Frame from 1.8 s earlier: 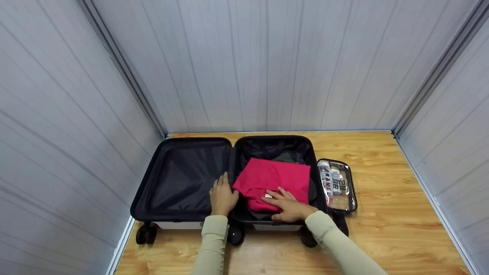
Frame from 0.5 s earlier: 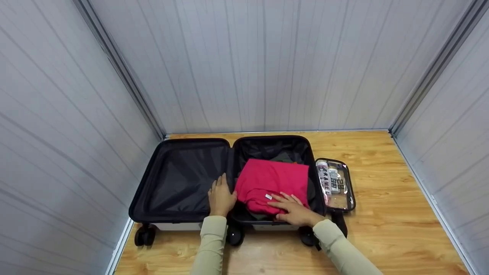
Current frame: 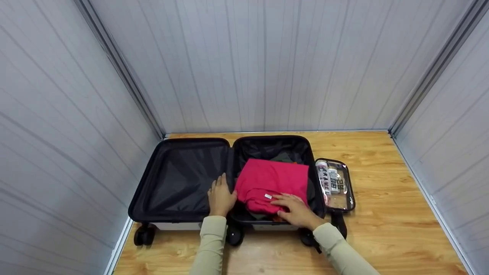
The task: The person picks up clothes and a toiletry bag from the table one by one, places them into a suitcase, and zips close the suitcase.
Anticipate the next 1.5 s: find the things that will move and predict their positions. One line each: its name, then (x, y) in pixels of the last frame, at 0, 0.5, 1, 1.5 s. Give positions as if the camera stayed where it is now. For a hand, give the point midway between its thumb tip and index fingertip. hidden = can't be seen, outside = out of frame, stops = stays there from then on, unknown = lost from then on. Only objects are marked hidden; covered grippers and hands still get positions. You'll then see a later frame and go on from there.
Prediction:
right hand: (272, 207) (277, 201) (280, 203) (305, 194)

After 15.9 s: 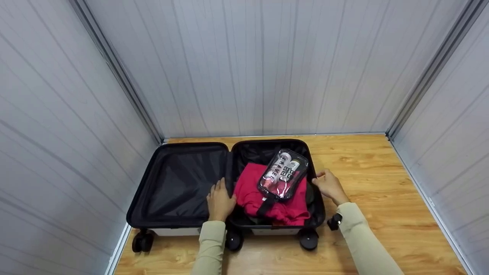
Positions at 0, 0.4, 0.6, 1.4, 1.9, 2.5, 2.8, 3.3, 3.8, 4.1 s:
black-lined wheeled suitcase lid: (183, 186) (183, 186) (183, 186) (183, 186) (183, 186) (183, 185) (183, 185) (184, 184) (181, 180) (179, 172)

